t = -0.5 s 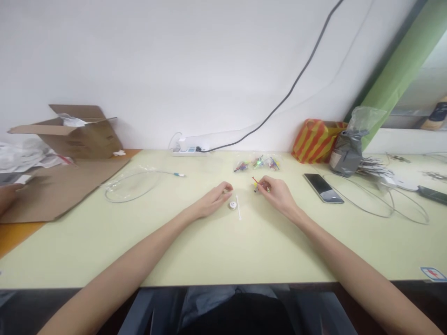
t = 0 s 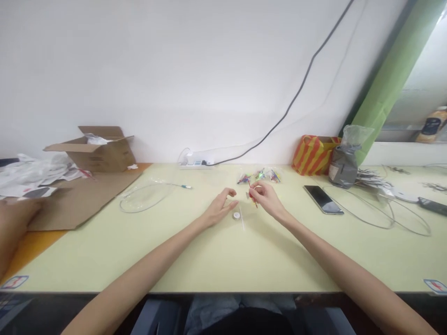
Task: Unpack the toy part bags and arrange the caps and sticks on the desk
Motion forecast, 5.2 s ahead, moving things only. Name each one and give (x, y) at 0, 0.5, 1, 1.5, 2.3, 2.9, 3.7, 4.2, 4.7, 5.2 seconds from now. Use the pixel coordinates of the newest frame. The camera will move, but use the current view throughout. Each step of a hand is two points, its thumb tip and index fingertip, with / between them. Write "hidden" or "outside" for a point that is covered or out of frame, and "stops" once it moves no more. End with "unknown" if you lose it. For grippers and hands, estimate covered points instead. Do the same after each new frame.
red plastic stick: (254, 199) (243, 202) (249, 216) (242, 213) (247, 219) (248, 223) (247, 218) stops
red round cap: hidden (242, 206) (245, 212) (234, 201) (233, 200) (234, 200) (235, 201) (239, 209) stops
left hand: (238, 203)/(237, 198) (244, 211)/(241, 209) (245, 216)/(242, 218) (237, 205)/(234, 208) (235, 203)/(233, 206) (236, 204)/(233, 207) (238, 206)/(238, 204) (239, 208)/(241, 208) stops
right hand: (249, 192)/(251, 193) (243, 203)/(245, 205) (243, 206)/(248, 210) (247, 209)/(245, 214) (251, 214)/(247, 216) (249, 216)/(246, 218) (251, 206)/(247, 209) (254, 199)/(248, 195) (249, 211)/(246, 212) (249, 209)/(246, 210)

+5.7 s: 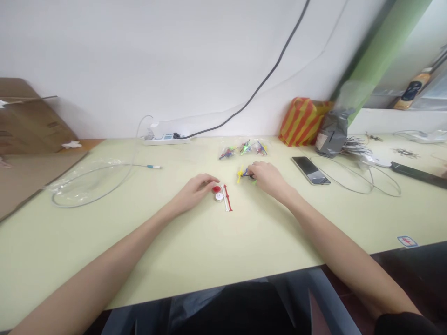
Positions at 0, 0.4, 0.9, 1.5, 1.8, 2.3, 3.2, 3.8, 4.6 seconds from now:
black plastic stick: (247, 175) (247, 161) (227, 180) (230, 179) (235, 193) (234, 193) (239, 192) (238, 192) (232, 180)
black round cap: hidden (247, 162) (223, 188) (225, 188) (227, 191) (223, 193) (216, 181) stops
left hand: (217, 183)/(221, 184) (216, 182)/(220, 174) (225, 193)/(225, 188) (229, 192)/(227, 189) (231, 196)/(227, 196) (225, 197)/(228, 197) (217, 185)/(218, 183) stops
right hand: (258, 176)/(250, 178) (249, 166)/(247, 167) (224, 188)/(231, 188) (227, 185)/(230, 188) (227, 185)/(231, 191) (230, 187)/(232, 192) (237, 184)/(237, 186) (240, 188)/(238, 193) (239, 180)/(238, 183)

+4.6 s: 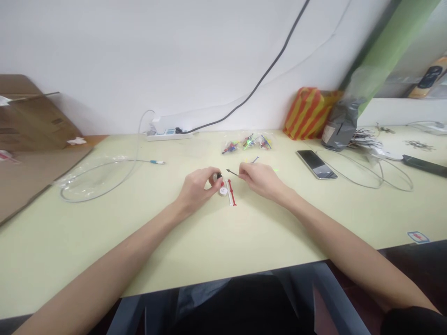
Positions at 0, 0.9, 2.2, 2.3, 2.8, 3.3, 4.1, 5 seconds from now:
black plastic stick: (235, 174) (229, 192) stops
black round cap: (219, 175) (219, 176) (221, 189) (222, 196) (225, 207) (225, 201) stops
yellow plastic stick: hidden (244, 166) (244, 166) (244, 166) (244, 166) (244, 166) (244, 166) (238, 176)
left hand: (220, 179)/(221, 177) (221, 180)/(221, 177) (224, 193)/(221, 187) (225, 201)/(221, 196) (226, 210)/(218, 210) (222, 206)/(208, 205) (224, 195)/(211, 204) (216, 177)/(222, 173)
right hand: (242, 174)/(242, 178) (229, 187)/(233, 192) (237, 179)/(238, 184) (236, 179)/(238, 184) (237, 179)/(237, 184) (236, 179)/(238, 184) (251, 164)/(248, 166) (245, 171)/(238, 172)

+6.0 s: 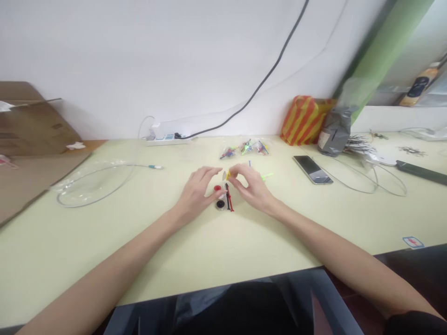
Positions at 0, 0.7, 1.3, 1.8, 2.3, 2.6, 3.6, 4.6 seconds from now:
yellow plastic stick: (229, 176) (229, 182) (243, 197) (240, 196) (241, 186) (238, 183) (232, 192) (229, 200)
yellow round cap: (228, 176) (221, 193) (213, 186) stops
left hand: (223, 189)/(223, 173) (226, 197)/(223, 196) (219, 188)/(214, 188) stops
right hand: (231, 178)/(230, 179) (226, 186)/(234, 192) (237, 185)/(234, 183) (236, 188)/(237, 190) (243, 186)/(242, 187) (239, 181)/(241, 185) (233, 185)/(230, 189) (228, 187)/(225, 191)

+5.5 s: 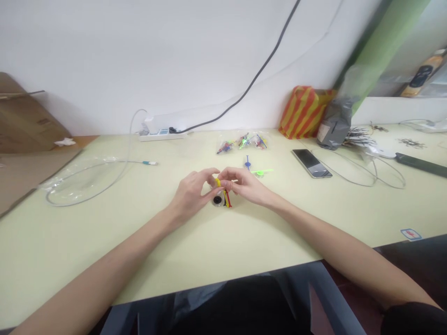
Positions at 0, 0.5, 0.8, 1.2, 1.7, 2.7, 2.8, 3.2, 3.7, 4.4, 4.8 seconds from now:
yellow round cap: (218, 182) (232, 178) (232, 178) (232, 179) stops
blue plastic stick: (247, 163) (247, 163) (247, 163) (247, 163) (247, 163) (220, 176) (220, 175) (220, 182) (219, 176) (229, 171) (225, 171)
blue round cap: (247, 165) (247, 165) (247, 165) (247, 165) (247, 165) (221, 176) (221, 176) (222, 190) (219, 188) (213, 180) (213, 180)
left hand: (221, 187)/(218, 174) (210, 179)/(214, 164) (211, 179)/(214, 165) (209, 177)/(213, 166) (208, 175)/(214, 170) (221, 188)/(221, 187) (221, 188)/(221, 188) (226, 193)/(220, 196) (222, 190)/(220, 192) (217, 183)/(212, 185) (217, 183)/(212, 186)
right hand: (220, 182)/(220, 185) (237, 179)/(235, 180) (237, 177)/(236, 180) (237, 179)/(235, 181) (254, 160)/(244, 154) (220, 181)/(224, 187) (220, 181)/(226, 187) (221, 184)/(231, 191) (219, 180)/(223, 183) (229, 172)/(232, 174) (232, 170)/(226, 174)

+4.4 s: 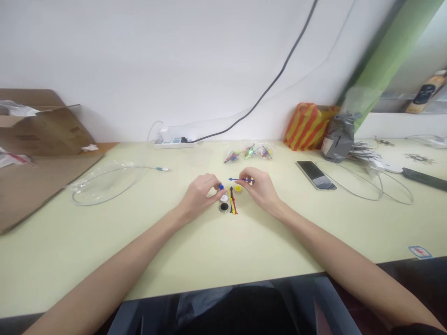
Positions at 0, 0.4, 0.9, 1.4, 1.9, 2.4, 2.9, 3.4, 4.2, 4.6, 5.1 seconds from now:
blue plastic stick: (237, 180) (233, 179) (245, 178) (248, 187) (236, 193) (233, 202) stops
blue round cap: (221, 187) (221, 187) (220, 186) (220, 186) (221, 187) (220, 187) (223, 190) (225, 192) (242, 201) (240, 196) (239, 195)
left hand: (225, 189)/(220, 191) (225, 190)/(220, 192) (224, 190)/(220, 192) (224, 190)/(220, 192) (224, 190)/(220, 193) (225, 190)/(220, 193) (229, 195)/(223, 195) (233, 200)/(222, 197) (220, 186)/(224, 177) stops
right hand: (237, 180)/(239, 183) (239, 178)/(234, 182) (247, 177)/(245, 180) (250, 182)/(247, 184) (237, 186)/(235, 191) (234, 193)/(232, 198) (230, 188)/(229, 190) (228, 193)/(228, 194) (244, 200)/(241, 205) (243, 194)/(241, 197) (244, 189)/(242, 189)

